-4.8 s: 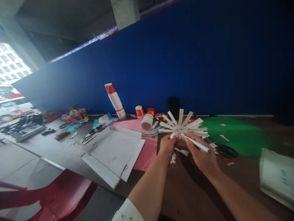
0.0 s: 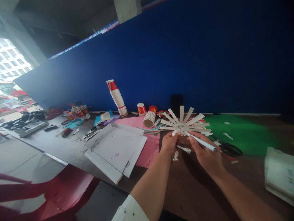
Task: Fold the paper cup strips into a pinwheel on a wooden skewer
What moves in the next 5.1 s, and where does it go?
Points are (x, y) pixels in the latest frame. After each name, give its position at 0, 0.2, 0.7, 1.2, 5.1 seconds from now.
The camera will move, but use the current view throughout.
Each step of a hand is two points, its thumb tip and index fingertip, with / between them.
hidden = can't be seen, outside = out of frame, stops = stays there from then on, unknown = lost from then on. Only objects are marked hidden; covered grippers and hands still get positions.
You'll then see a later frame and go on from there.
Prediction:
paper cup cut into radial strips: hidden (181, 127) (173, 126) (172, 125) (178, 124)
white marker pen: (202, 142) (203, 143) (202, 136) (196, 137) (183, 146)
right hand: (191, 137)/(189, 133) (191, 136)/(189, 133) (194, 133)/(194, 144) (189, 139)/(197, 149) (199, 146)/(198, 142)

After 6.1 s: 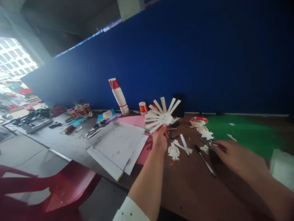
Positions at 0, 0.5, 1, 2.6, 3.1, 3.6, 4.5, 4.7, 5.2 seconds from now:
paper cup cut into radial strips: (166, 119) (167, 118) (168, 118) (181, 128) (180, 129) (180, 131) (179, 138) (183, 137) (187, 135)
wooden skewer: hidden (202, 160) (201, 159) (215, 168) (220, 164) (224, 169) (225, 172) (224, 169) (221, 169)
left hand: (168, 122)/(166, 124) (168, 121)/(166, 124) (168, 122)/(167, 124) (183, 129)/(178, 131) unknown
right hand: (214, 144)/(211, 146) (172, 132)/(173, 128) (173, 130)/(173, 127) (198, 133)/(199, 127) (207, 130)/(207, 124) (200, 134)/(200, 130) (199, 136)/(198, 133) (201, 135)/(201, 131) (203, 131)/(204, 125)

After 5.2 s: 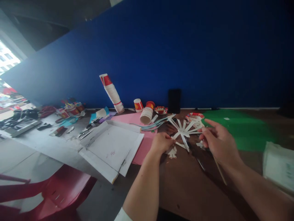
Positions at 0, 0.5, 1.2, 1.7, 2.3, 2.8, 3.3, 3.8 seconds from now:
wooden skewer: (218, 165) hidden hidden hidden hidden (200, 165) (199, 162) hidden
left hand: (176, 142)/(172, 142) (178, 137)/(178, 137) (183, 137)/(180, 137) (180, 135)/(181, 136) (182, 135)/(181, 136) (186, 137)/(182, 135) (183, 135)/(182, 136) unknown
right hand: (200, 127)/(200, 121) (185, 141)/(178, 137) (186, 140)/(182, 138) (186, 140)/(181, 138) (186, 140)/(180, 135) (186, 139)/(182, 135) (188, 137)/(182, 135) (186, 138)/(180, 135)

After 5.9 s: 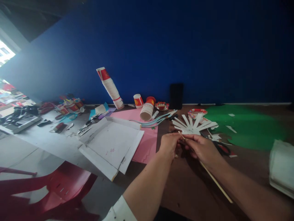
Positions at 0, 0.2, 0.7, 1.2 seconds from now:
wooden skewer: (207, 169) (209, 169) (209, 169) (201, 164)

